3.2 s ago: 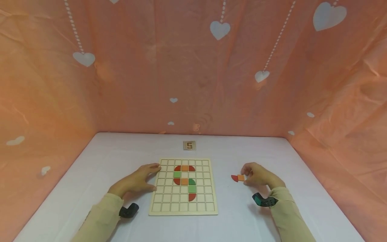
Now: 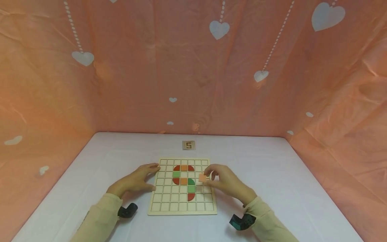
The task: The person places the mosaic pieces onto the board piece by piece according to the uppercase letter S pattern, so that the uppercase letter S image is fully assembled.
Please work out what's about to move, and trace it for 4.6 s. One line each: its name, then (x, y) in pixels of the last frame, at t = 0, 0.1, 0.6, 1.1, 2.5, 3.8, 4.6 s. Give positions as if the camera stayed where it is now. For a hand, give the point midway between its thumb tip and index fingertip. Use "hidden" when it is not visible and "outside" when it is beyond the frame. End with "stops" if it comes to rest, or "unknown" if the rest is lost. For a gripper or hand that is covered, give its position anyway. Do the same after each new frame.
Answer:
orange square mosaic tile: (203, 178) (201, 179) (195, 185) (185, 186) (184, 196) stops
right hand: (201, 181) (201, 182) (194, 187) (184, 189) (182, 197) (177, 198) (183, 194)

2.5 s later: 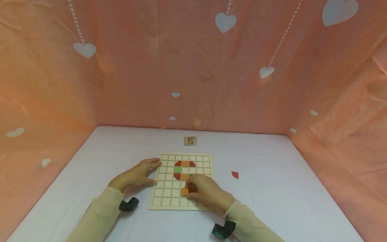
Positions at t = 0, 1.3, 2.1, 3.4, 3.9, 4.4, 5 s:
right hand: (184, 193) (179, 194) (184, 190) (215, 169) (228, 172) (234, 177) (231, 176)

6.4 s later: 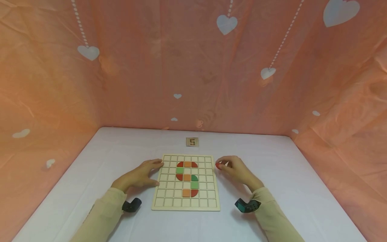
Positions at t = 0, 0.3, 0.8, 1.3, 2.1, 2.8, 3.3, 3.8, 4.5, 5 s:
red quarter-circle mosaic tile: (218, 165) (214, 167) (205, 174) (195, 180) (180, 186) (176, 191) stops
right hand: (215, 166) (211, 167) (202, 173) (192, 180) (178, 185) (174, 191) stops

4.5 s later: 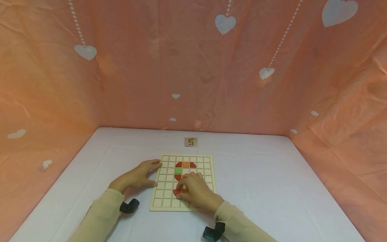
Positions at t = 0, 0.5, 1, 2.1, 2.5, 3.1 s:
right hand: (174, 195) (173, 194) (177, 189) (195, 167) (200, 163) (203, 162)

